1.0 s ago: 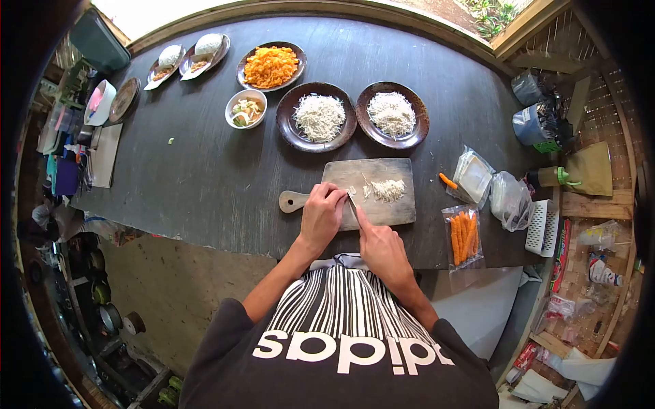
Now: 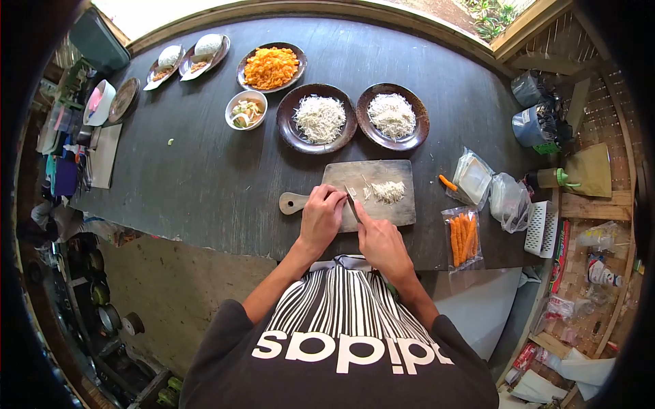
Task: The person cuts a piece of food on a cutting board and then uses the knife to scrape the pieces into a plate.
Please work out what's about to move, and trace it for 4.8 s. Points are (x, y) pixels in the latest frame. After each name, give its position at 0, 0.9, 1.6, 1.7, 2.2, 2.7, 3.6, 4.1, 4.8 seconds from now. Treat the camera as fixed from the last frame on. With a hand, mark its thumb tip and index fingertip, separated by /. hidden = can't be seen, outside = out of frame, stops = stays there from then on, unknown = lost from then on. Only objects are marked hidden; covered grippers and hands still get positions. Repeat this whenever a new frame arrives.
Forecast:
right hand: (360, 224)/(357, 200) (363, 235)/(361, 210) (364, 232)/(360, 209) (361, 226)/(359, 202) (361, 231)/(358, 206) (361, 230)/(359, 205) (363, 238)/(360, 212) (359, 228)/(355, 202) (359, 229)/(356, 204)

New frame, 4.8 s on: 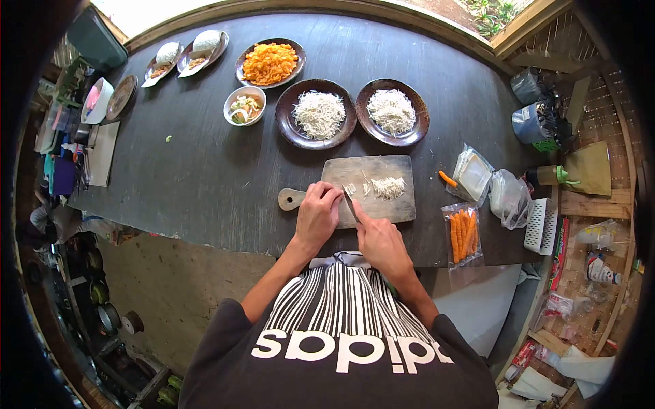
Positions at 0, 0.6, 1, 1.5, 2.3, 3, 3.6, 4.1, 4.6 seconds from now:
left hand: (340, 195)/(339, 190) (333, 210)/(340, 192) stops

